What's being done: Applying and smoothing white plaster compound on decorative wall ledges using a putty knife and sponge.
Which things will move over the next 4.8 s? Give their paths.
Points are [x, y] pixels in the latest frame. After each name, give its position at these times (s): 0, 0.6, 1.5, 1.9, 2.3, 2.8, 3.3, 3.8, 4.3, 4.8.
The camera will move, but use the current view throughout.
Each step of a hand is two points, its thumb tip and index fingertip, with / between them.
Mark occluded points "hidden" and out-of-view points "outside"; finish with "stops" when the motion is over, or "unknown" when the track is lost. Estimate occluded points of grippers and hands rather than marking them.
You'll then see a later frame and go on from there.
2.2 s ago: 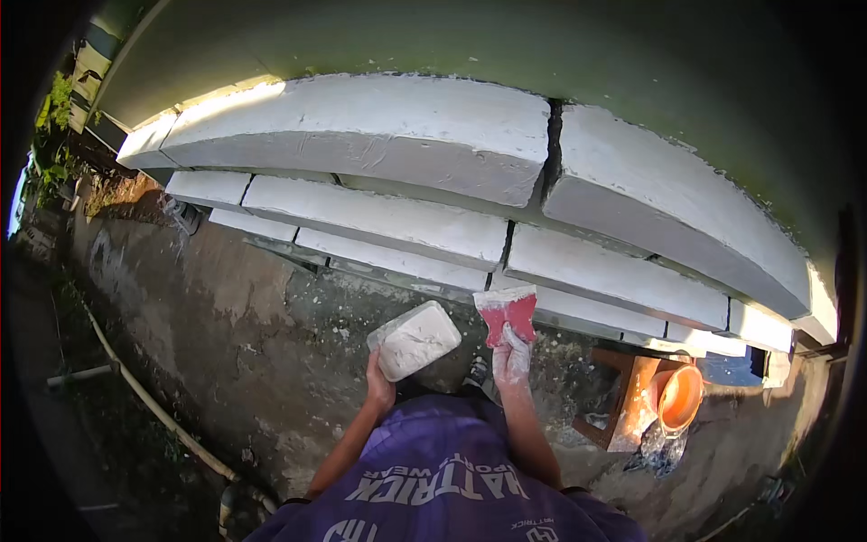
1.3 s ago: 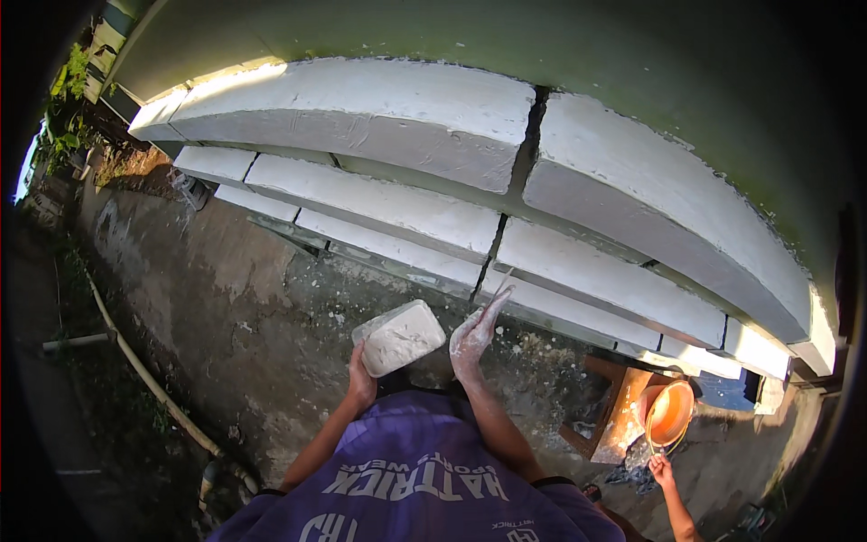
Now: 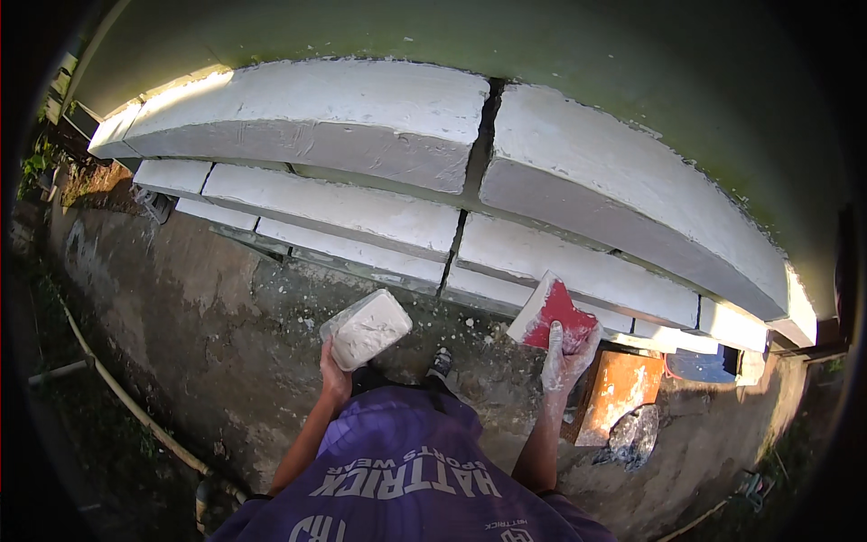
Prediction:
clear plastic tub of white plaster: [367, 329] [370, 329] [373, 320] [366, 314] [358, 308] [343, 302] stops
red putty knife: [551, 316] [517, 286] [500, 289] [493, 288] [499, 311] [473, 293] [480, 292] [576, 323] [466, 291] [549, 304]
left hand: [325, 338]/[343, 328] [329, 337]/[345, 326] [329, 317]/[349, 310] [324, 308]/[344, 302] [315, 301]/[336, 294] [301, 296]/[323, 290] [301, 296]/[324, 290] [303, 296]/[325, 290] [307, 299]/[329, 294] [302, 302]/[324, 296]
right hand: [555, 324]/[579, 314] [519, 290]/[536, 275] [501, 293]/[520, 289] [492, 292]/[512, 291] [497, 319]/[512, 321] [461, 300]/[491, 285] [475, 298]/[504, 286] [566, 325]/[593, 324] [452, 306]/[476, 288] [538, 305]/[570, 296]

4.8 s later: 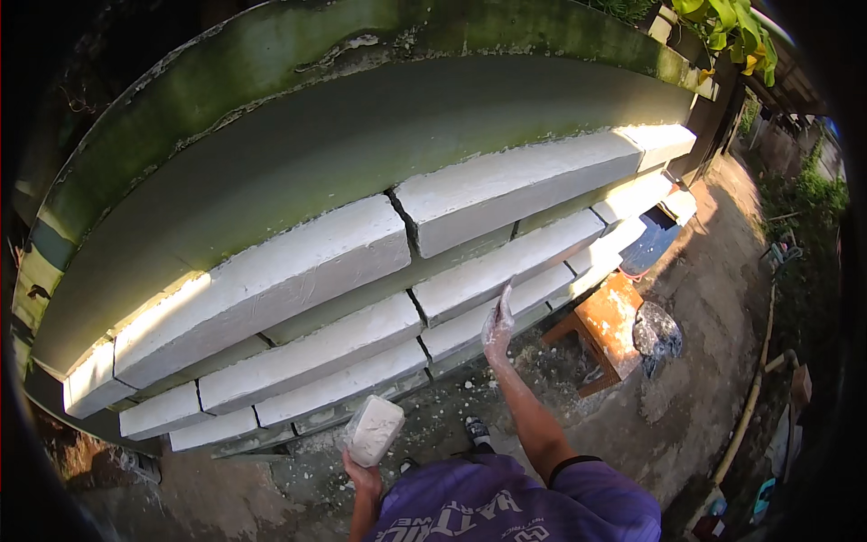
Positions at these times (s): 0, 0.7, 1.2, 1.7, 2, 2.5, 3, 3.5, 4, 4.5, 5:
red putty knife: [501, 302] [458, 322] [455, 330] [492, 327] [437, 348] [519, 297] [477, 338] [442, 348] [515, 296] [537, 296] [462, 340]
right hand: [495, 310]/[508, 285] [450, 332]/[461, 306] [449, 348]/[456, 316] [482, 338]/[494, 313] [439, 363]/[438, 338] [514, 305]/[529, 283] [475, 354]/[481, 329] [448, 360]/[443, 337] [507, 308]/[520, 286] [532, 307]/[543, 287] [465, 354]/[467, 332]

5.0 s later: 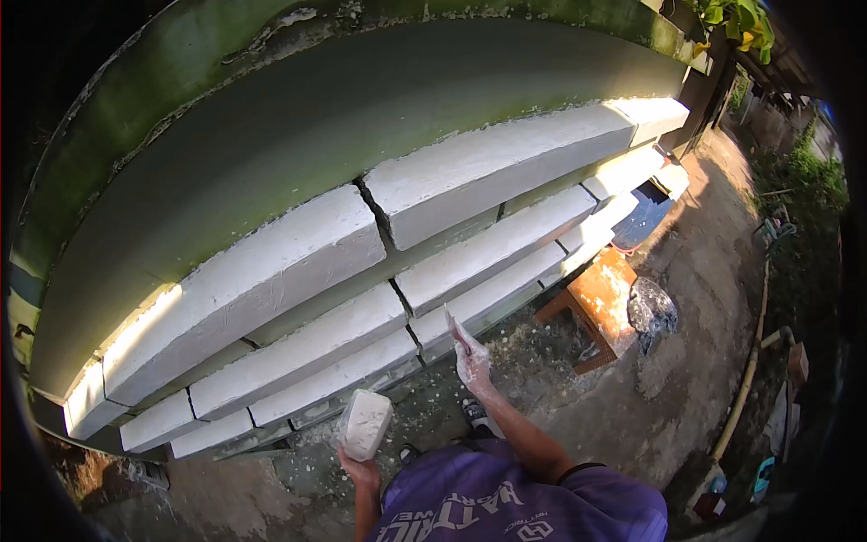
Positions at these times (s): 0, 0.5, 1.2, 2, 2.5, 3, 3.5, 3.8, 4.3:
red putty knife: [454, 328] [483, 290] [542, 249] [514, 266] [458, 306] [488, 298] [469, 310] [451, 326] [455, 316]
right hand: [458, 342]/[458, 319] [486, 300]/[485, 275] [539, 237]/[551, 229] [507, 255]/[516, 248] [453, 295]/[463, 284] [501, 299]/[501, 281] [464, 325]/[473, 306] [460, 341]/[463, 323] [448, 324]/[456, 304]

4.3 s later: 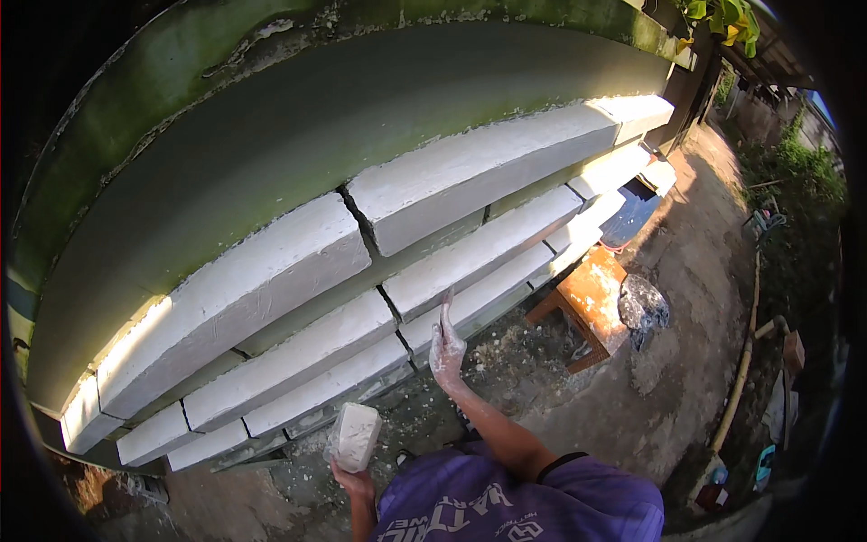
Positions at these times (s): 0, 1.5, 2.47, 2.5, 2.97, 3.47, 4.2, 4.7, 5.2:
red putty knife: [444, 320] [467, 306] [419, 344] [411, 346] [423, 332] [539, 267] [509, 281] [481, 283] [458, 289]
right hand: [437, 327]/[445, 308] [461, 315]/[470, 294] [425, 355]/[424, 335] [425, 358]/[423, 338] [423, 346]/[427, 324] [532, 278]/[543, 261] [509, 295]/[513, 274] [490, 275]/[499, 260] [471, 279]/[475, 267]

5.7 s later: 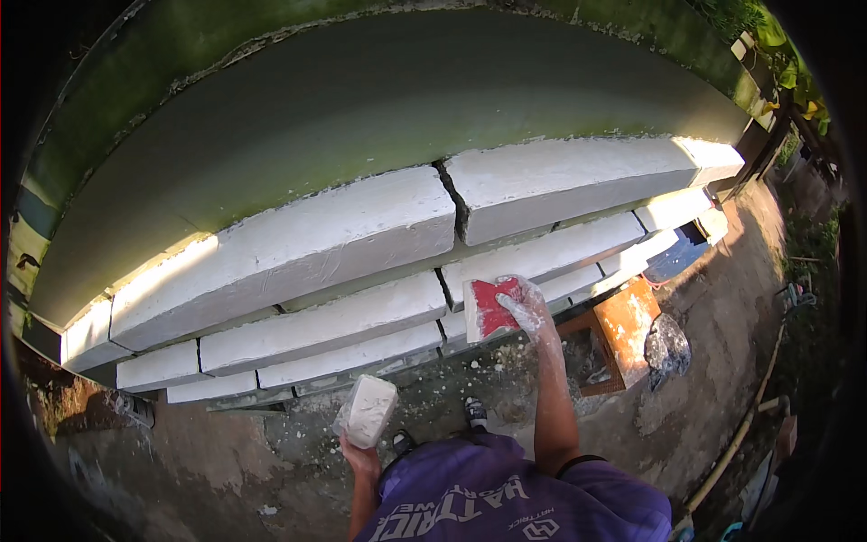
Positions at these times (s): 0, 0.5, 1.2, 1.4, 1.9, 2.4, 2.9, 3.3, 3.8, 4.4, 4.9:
red putty knife: [490, 306] [491, 287] [550, 270] [544, 268] [521, 277] [521, 275] [521, 276] [517, 278] [510, 283] [515, 276] [498, 292]
right hand: [500, 296]/[500, 281] [496, 278]/[494, 261] [556, 258]/[560, 248] [548, 256]/[551, 249] [525, 269]/[528, 257] [523, 264]/[529, 253] [523, 267]/[529, 258] [520, 271]/[526, 263] [513, 274]/[520, 265] [517, 265]/[525, 261] [503, 276]/[509, 267]

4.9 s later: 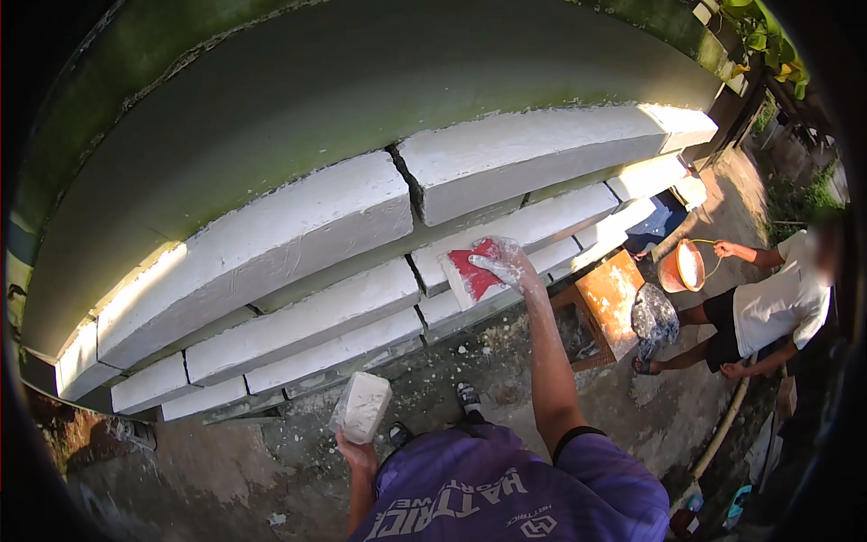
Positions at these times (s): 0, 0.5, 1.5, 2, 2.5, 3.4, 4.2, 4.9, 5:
red putty knife: [470, 274] [479, 258] [464, 284] [503, 281] [559, 255] [545, 262] [473, 297] [490, 288] [475, 301]
right hand: [473, 256]/[479, 247] [477, 248]/[486, 243] [466, 265]/[472, 255] [501, 281]/[508, 270] [557, 262]/[563, 255] [537, 268]/[549, 254] [469, 315]/[478, 293] [486, 304]/[494, 280] [477, 318]/[482, 297]

